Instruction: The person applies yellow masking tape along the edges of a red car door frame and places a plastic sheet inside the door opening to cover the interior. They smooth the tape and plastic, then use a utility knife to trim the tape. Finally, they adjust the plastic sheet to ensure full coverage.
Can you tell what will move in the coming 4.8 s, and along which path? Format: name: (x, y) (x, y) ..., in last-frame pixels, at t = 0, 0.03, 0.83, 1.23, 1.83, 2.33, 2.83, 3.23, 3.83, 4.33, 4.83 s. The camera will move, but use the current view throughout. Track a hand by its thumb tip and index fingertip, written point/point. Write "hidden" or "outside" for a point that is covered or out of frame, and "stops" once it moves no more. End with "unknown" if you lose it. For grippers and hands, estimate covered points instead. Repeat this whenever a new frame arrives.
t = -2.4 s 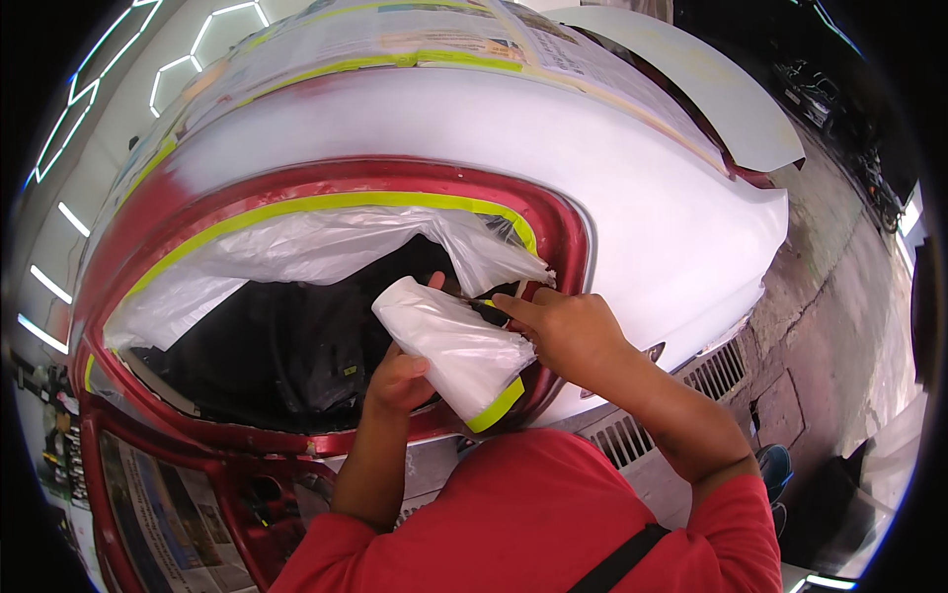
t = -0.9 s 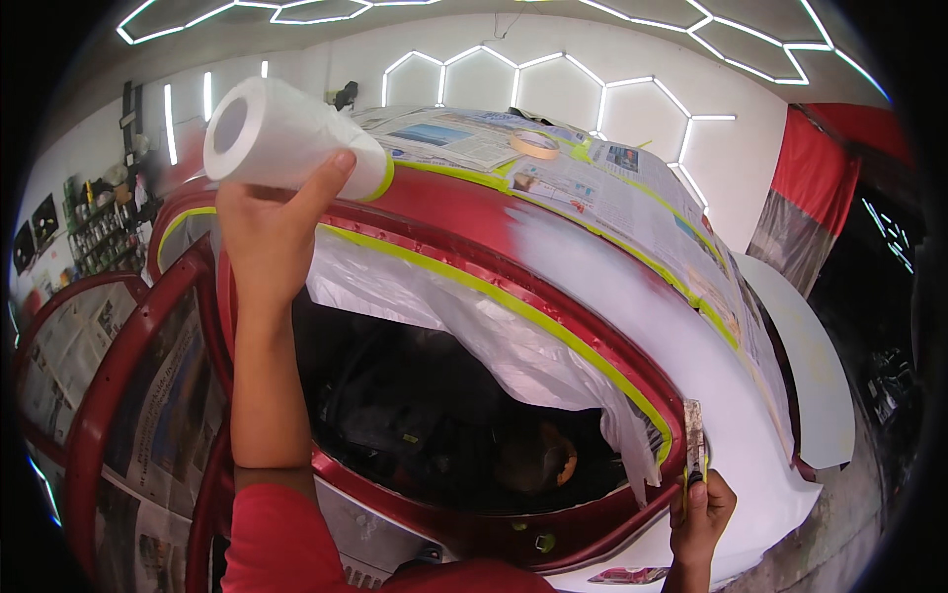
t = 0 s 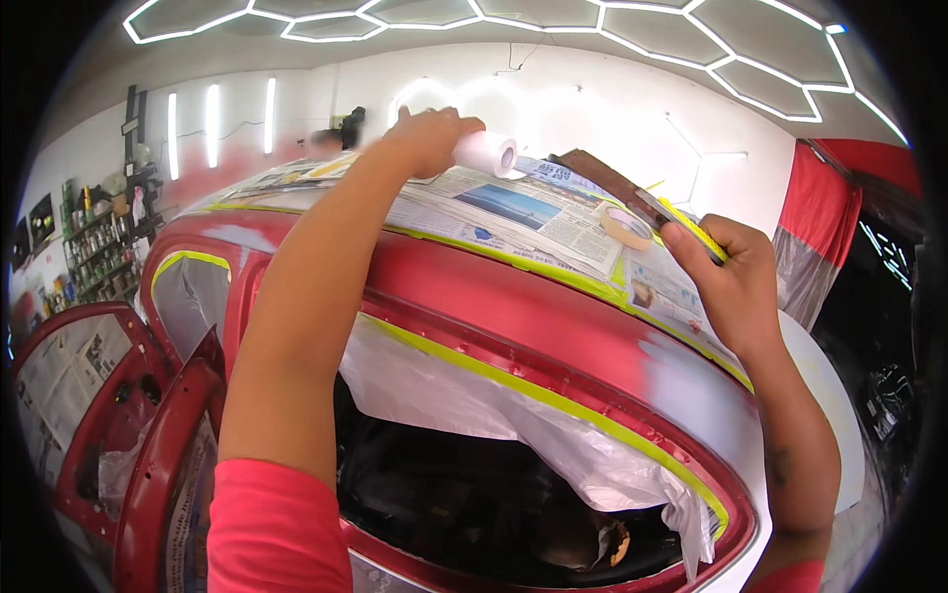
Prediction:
white masking film roll with yellow tape edge: (474, 150) (470, 140) (378, 194) (369, 198) (361, 196) stops
yellow utility knife: (678, 221) (672, 215) (588, 245) (591, 248) (587, 277) stops
translucent plastic sheet: (526, 423) (526, 423) (526, 423) (526, 423) (526, 423) (515, 384) (479, 412) (506, 434) (498, 448) (476, 439) (486, 440)
left hand: (440, 157)/(474, 134) (434, 153)/(468, 125) (383, 208)/(382, 172) (390, 218)/(374, 162) (350, 427)/(341, 425) (373, 353)/(375, 346) (345, 466)/(347, 459) (386, 465)/(375, 442) (424, 433)/(424, 413) (364, 494)/(361, 499) (395, 495)/(419, 492)
right hand: (673, 231)/(707, 279) (662, 222)/(699, 271) (604, 264)/(592, 223) (604, 264)/(593, 225) (638, 292)/(632, 255) (591, 476)/(585, 468) (564, 503)/(553, 501) (516, 553)/(508, 550) outside (524, 584)/(518, 560) (469, 586)/(465, 579)

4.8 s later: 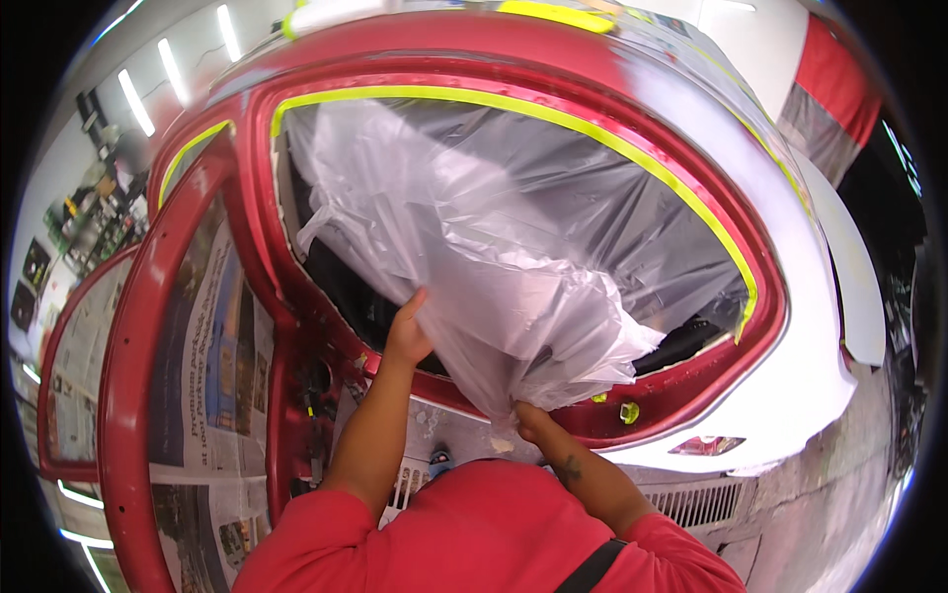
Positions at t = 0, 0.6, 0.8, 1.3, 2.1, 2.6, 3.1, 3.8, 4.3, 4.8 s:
translucent plastic sheet: (504, 245) (512, 259) (513, 255) (490, 255) (500, 258) (489, 259) (484, 258) (484, 276) (502, 265) (489, 236)
left hand: (417, 293)/(440, 287) (431, 341)/(444, 336) (447, 318)/(464, 307) (415, 354)/(432, 350) (414, 297)/(439, 296) (384, 361)/(417, 338) (380, 363)/(424, 337) (401, 439)/(406, 438) (347, 320)/(362, 312) (368, 201)/(365, 205)
right hand: (507, 400)/(503, 394) (474, 426)/(478, 418) (468, 430)/(474, 417) (498, 347)/(483, 351) (485, 414)/(474, 415) (499, 415)/(489, 421) (492, 416)/(485, 418) (509, 399)/(496, 402) (497, 367)/(496, 374) (527, 199)/(527, 199)

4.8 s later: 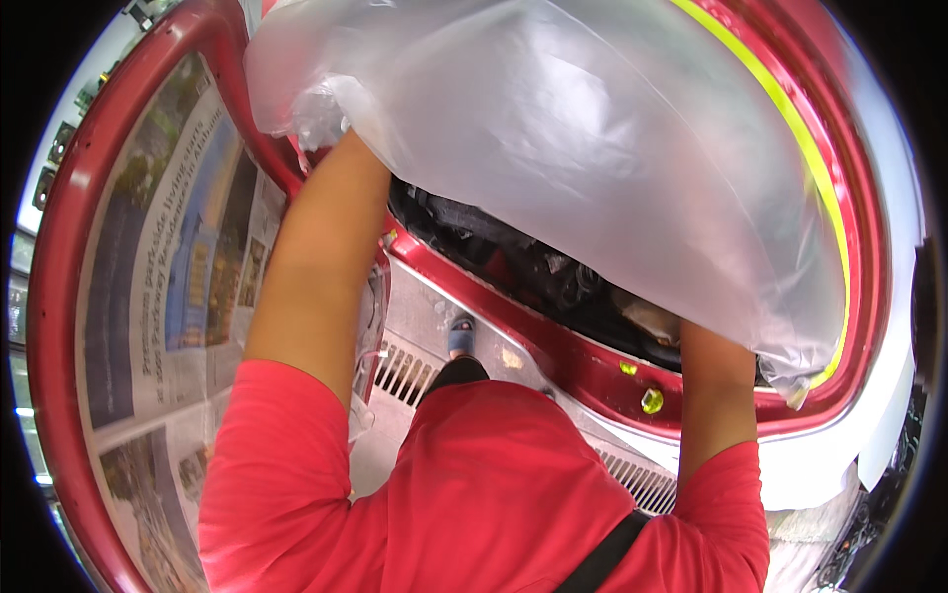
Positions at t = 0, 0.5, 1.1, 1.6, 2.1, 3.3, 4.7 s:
translucent plastic sheet: (578, 148) (570, 144) (569, 127) (575, 131) (578, 125) (485, 114) (486, 95)
left hand: (441, 68)/(438, 72) (469, 175)/(456, 184) (450, 184)/(447, 194) (399, 111)/(379, 117) (440, 116)/(428, 120) (389, 93)/(392, 87) (331, 108)/(336, 109)
right hand: (637, 125)/(634, 124) (597, 247)/(599, 259) (604, 279)/(594, 290) (603, 285)/(588, 290) (565, 304)/(572, 311) outside outside

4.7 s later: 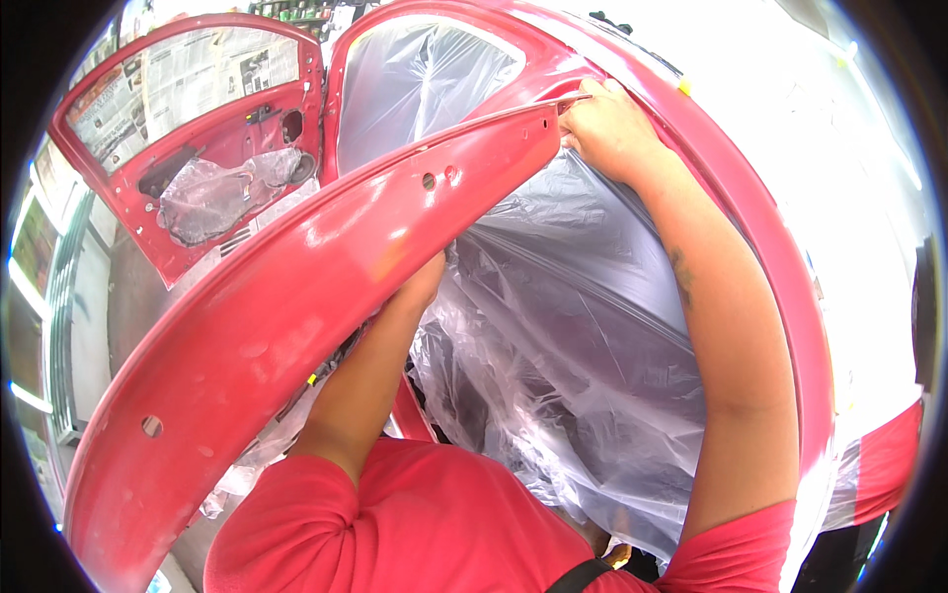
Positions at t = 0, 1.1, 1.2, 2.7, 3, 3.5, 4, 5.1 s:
translucent plastic sheet: (570, 326) (572, 321) (573, 324) (545, 335) (609, 319) (566, 326) (563, 341) (585, 367)
left hand: (442, 221)/(443, 223) (441, 222)/(444, 222) (441, 222)/(445, 222) (445, 213)/(444, 215) (445, 210)/(443, 217) (444, 214)/(443, 221) (449, 215)/(448, 221) (431, 224)/(422, 216)
right hand: (572, 139)/(575, 140) (560, 129)/(562, 129) (558, 127)/(560, 128) (538, 137)/(542, 125) (503, 219)/(504, 194) (547, 176)/(548, 143) (557, 164)/(554, 139) (500, 210)/(495, 189)

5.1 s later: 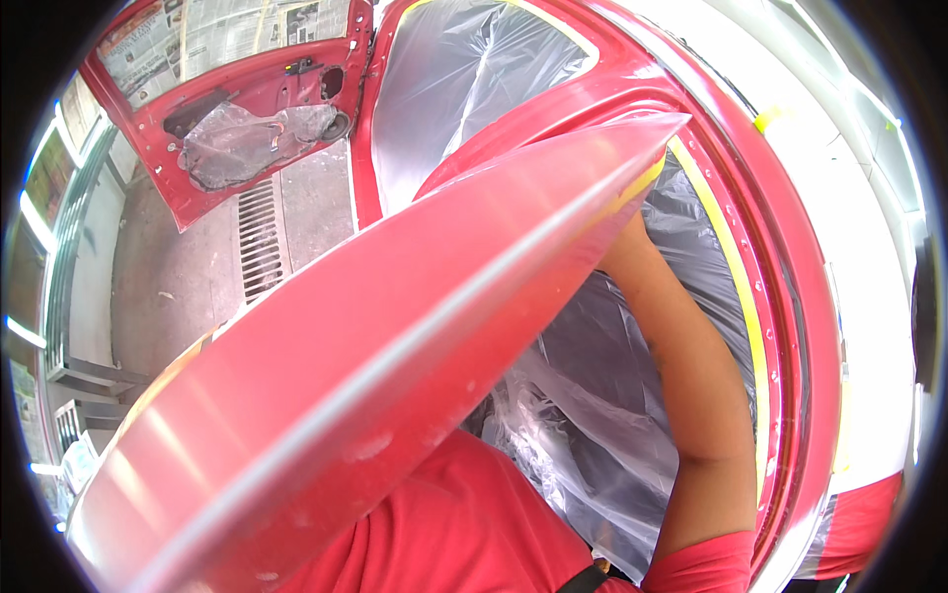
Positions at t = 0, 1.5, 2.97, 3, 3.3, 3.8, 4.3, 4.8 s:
translucent plastic sheet: (600, 378) (653, 504) (588, 384) (588, 384) (588, 384) (573, 344) (548, 333) (577, 322)
left hand: (469, 206)/(460, 195) (477, 218)/(472, 221) (427, 320)/(428, 311) (422, 326)/(423, 320) (389, 332)/(392, 331) (459, 275)/(439, 244) (471, 302)/(469, 290) (452, 298)/(454, 291)
right hand: (551, 206)/(549, 183) (549, 204)/(540, 187) (451, 486)/(471, 471) (436, 490)/(455, 476) (397, 440)/(406, 423) (483, 271)/(481, 261) (502, 266)/(499, 252) (463, 340)/(464, 323)

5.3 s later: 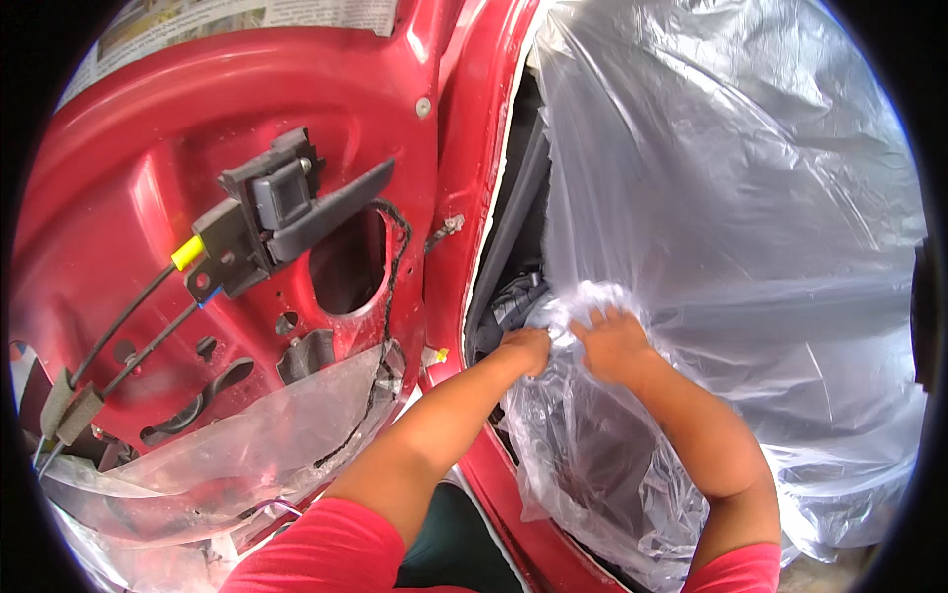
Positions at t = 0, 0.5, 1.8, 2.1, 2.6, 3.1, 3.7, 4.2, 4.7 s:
translucent plastic sheet: (711, 289) (722, 254) (692, 252) (692, 253) (707, 248) (701, 242) (699, 247) (695, 246) (697, 258)
left hand: (533, 361)/(534, 353) (542, 204)/(536, 197) (525, 216)/(514, 219) (516, 205)/(514, 207) (507, 201)/(506, 203) (496, 193)/(498, 196) (510, 185)/(515, 201) stops
right hand: (589, 352)/(575, 322) (572, 327)/(582, 324) (550, 44)/(543, 46) (557, 34)/(543, 33) (548, 34)/(545, 31) (540, 41)/(542, 36) (532, 44)/(535, 37) (529, 46)/(529, 28) (533, 100)/(527, 92)

